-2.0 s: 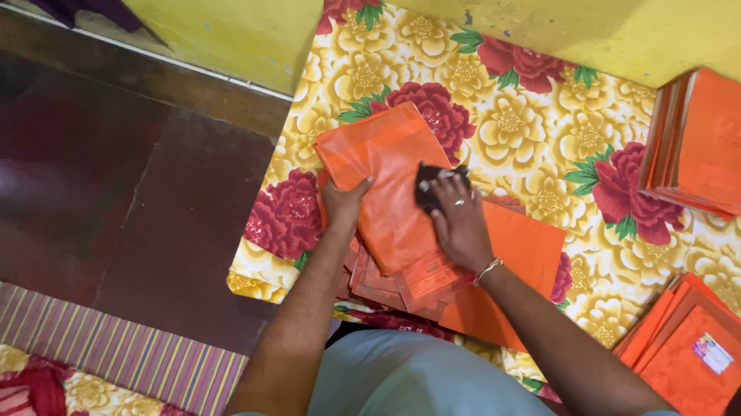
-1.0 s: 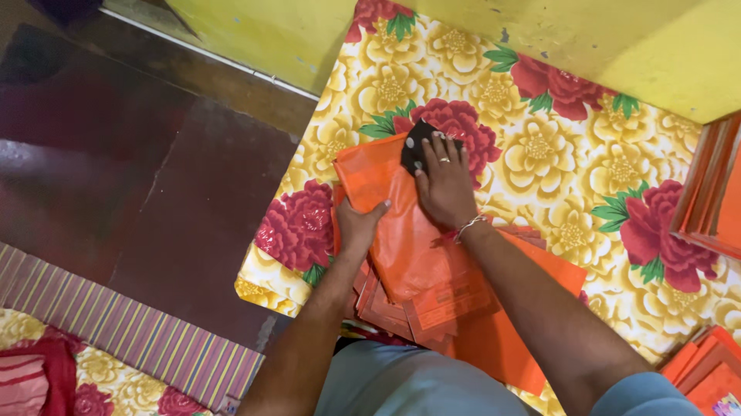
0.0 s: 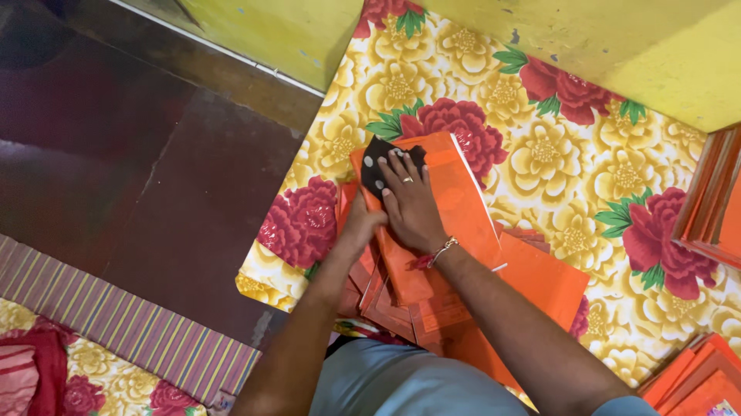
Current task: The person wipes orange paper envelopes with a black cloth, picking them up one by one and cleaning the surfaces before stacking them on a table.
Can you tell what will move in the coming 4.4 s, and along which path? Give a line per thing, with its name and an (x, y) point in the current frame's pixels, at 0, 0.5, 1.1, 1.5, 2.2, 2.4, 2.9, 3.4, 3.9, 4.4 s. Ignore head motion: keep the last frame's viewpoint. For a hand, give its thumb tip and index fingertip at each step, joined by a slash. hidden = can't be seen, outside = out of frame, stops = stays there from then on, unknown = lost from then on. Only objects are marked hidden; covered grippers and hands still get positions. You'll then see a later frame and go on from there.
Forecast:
black polka-dot cloth: (388, 166) (391, 245) (395, 213) (440, 195) (412, 228) (461, 183) (424, 190) (424, 190) (422, 179) (416, 168)
left hand: (383, 207)/(381, 174) (370, 185)/(377, 177) (375, 186)/(375, 176) (378, 185)/(374, 174) (378, 184)/(373, 169) (379, 184)/(373, 168) (386, 182)/(380, 169) (383, 164)/(385, 154) (448, 210)/(432, 170) (436, 196)/(426, 161)
right hand: (387, 191)/(384, 159) (398, 276)/(380, 244) (392, 247)/(388, 211) (435, 225)/(438, 189) (418, 260)/(404, 227) (450, 209)/(452, 177) (464, 179)/(482, 159) (473, 189)/(468, 179) (464, 194)/(470, 179) (470, 195)/(475, 182)

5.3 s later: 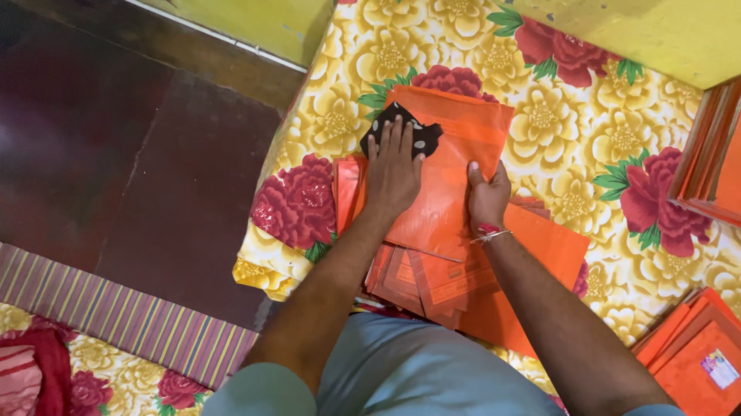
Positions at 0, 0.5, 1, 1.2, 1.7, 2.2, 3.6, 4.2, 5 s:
black polka-dot cloth: (399, 135) (422, 171) (432, 215) (429, 207) (405, 171) (460, 184) (430, 111) (458, 149) (477, 146)
large orange paper envelope: (433, 173) (437, 178) (438, 179) (439, 178) (440, 181) (440, 183) (468, 168) (557, 111) (599, 93)
left hand: (422, 156)/(406, 123) (437, 197)/(439, 165) (441, 247)/(451, 211) (439, 240)/(446, 203) (420, 198)/(416, 161) (472, 220)/(484, 176) (430, 84)/(428, 87) (454, 125)/(455, 123) (477, 121)/(472, 116)
right hand: (473, 164)/(478, 152) (476, 160)/(479, 158) (482, 159)/(486, 165) (483, 160)/(487, 169) (485, 160)/(488, 168) (501, 168)/(487, 180) (508, 173)/(513, 157) (607, 125)/(612, 102) (655, 106)/(661, 82)

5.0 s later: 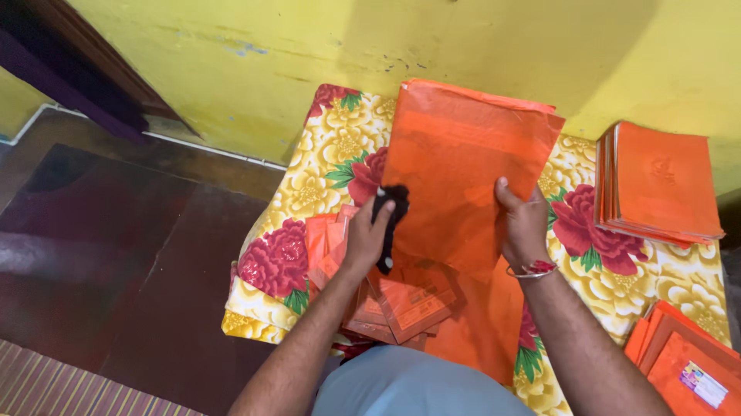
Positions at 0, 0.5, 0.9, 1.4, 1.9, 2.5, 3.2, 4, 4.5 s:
black polka-dot cloth: (391, 220) (386, 153) (379, 171) (377, 190) (413, 214) (429, 231) (429, 231) (384, 187) (409, 213)
large orange paper envelope: (465, 176) (442, 183) (445, 169) (482, 134) (478, 127) (481, 116) (482, 118) (473, 128) (479, 122)
left hand: (389, 203)/(390, 200) (388, 128)/(391, 127) (381, 151)/(384, 149) (358, 170)/(374, 165) (385, 179)/(404, 188) (414, 198)/(418, 199) (415, 215)/(410, 198) (383, 168)/(386, 166) (394, 197)/(396, 191)
right hand: (500, 180)/(502, 165) (480, 190)/(480, 176) (480, 185)/(480, 173) (500, 172)/(510, 155) (503, 167)/(512, 150) (494, 161)/(502, 145) (504, 162)/(510, 149) (488, 174)/(500, 158) (493, 170)/(502, 154)

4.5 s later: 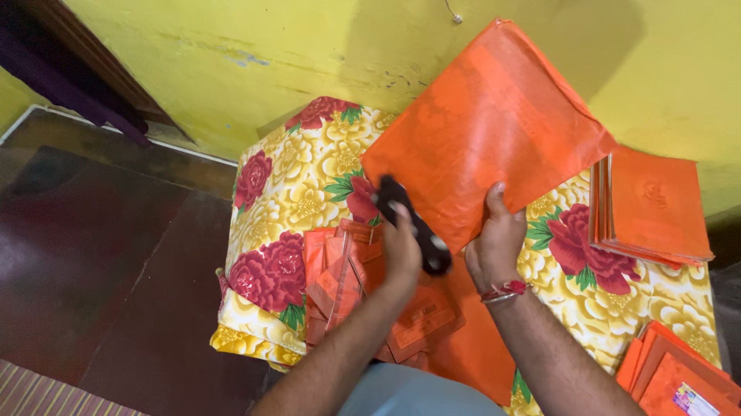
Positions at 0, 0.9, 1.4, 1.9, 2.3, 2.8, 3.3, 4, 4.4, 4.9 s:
black polka-dot cloth: (412, 224) (415, 147) (468, 176) (458, 115) (437, 100) (495, 113) (405, 131) (337, 175) (294, 133) (453, 150)
large orange paper envelope: (485, 136) (419, 192) (417, 189) (411, 198) (430, 191) (414, 196) (430, 202) (436, 157) (437, 171) (413, 186)
left hand: (398, 208)/(400, 202) (420, 174)/(402, 143) (450, 203)/(458, 176) (459, 137)/(468, 102) (422, 103)/(424, 91) (482, 117)/(479, 102) (417, 149)/(394, 123) (355, 135)/(349, 129) (267, 102)/(281, 98) (442, 135)/(446, 109)
right hand: (499, 184)/(507, 169) (452, 213)/(450, 199) (452, 206)/(454, 187) (447, 201)/(445, 186) (467, 202)/(465, 187) (457, 207)/(454, 192) (468, 210)/(467, 196) (502, 189)/(491, 174) (483, 191)/(480, 181) (462, 201)/(457, 195)

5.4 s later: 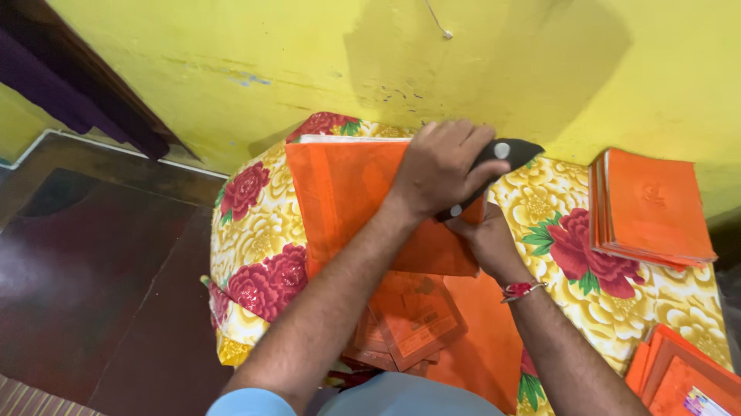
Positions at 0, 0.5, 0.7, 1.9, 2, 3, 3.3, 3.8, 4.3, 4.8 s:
black polka-dot cloth: (492, 165) (409, 162) (368, 162) (354, 162) (354, 163) (381, 158) (408, 163) (419, 167) (371, 167) (320, 111)
large orange paper envelope: (389, 206) (414, 207) (409, 206) (399, 194) (399, 192) (404, 213) (413, 213) (404, 212) (427, 175) (437, 178)
left hand: (505, 167)/(486, 142) (423, 165)/(407, 135) (472, 163)/(458, 145) (428, 155)/(388, 154) (428, 153)/(386, 154) (416, 149)/(423, 125) (414, 156)/(397, 151) (438, 157)/(415, 150) (389, 146)/(385, 131) (302, 95)/(317, 100)
right hand: (449, 220)/(444, 208) (460, 213)/(454, 205) (455, 213)/(450, 207) (453, 209)/(457, 193) (452, 205)/(459, 187) (458, 215)/(451, 205) (469, 215)/(463, 203) (455, 214)/(449, 200) (499, 178)/(488, 162) (468, 192)/(468, 180)

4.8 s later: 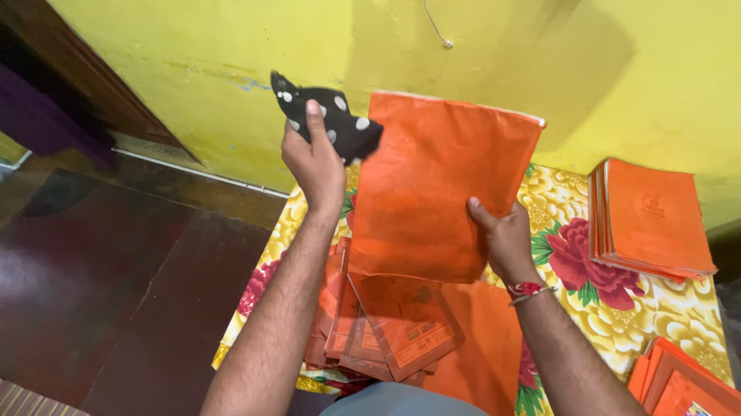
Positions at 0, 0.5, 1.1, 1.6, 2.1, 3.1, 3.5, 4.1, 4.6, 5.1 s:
black polka-dot cloth: (328, 120) (458, 155) (376, 162) (435, 164) (376, 149) (438, 209) (384, 158) (374, 169) (345, 181) (400, 225)
large orange paper envelope: (440, 187) (396, 213) (415, 218) (396, 218) (416, 218) (445, 182) (452, 180) (440, 181) (471, 182) (491, 205)
left hand: (312, 105)/(325, 110) (474, 141)/(440, 94) (412, 119)/(394, 133) (480, 134)/(461, 138) (402, 160)/(393, 116) (461, 252)/(462, 203) (422, 185)/(400, 137) (377, 165)/(375, 162) (346, 184)/(328, 153) (430, 220)/(433, 213)
right hand: (471, 201)/(470, 190) (436, 223)/(436, 212) (451, 221)/(449, 208) (439, 226)/(438, 215) (454, 220)/(452, 210) (481, 197)/(482, 185) (481, 199)/(485, 184) (476, 208)/(482, 188) (514, 204)/(521, 184) (537, 224)/(543, 201)

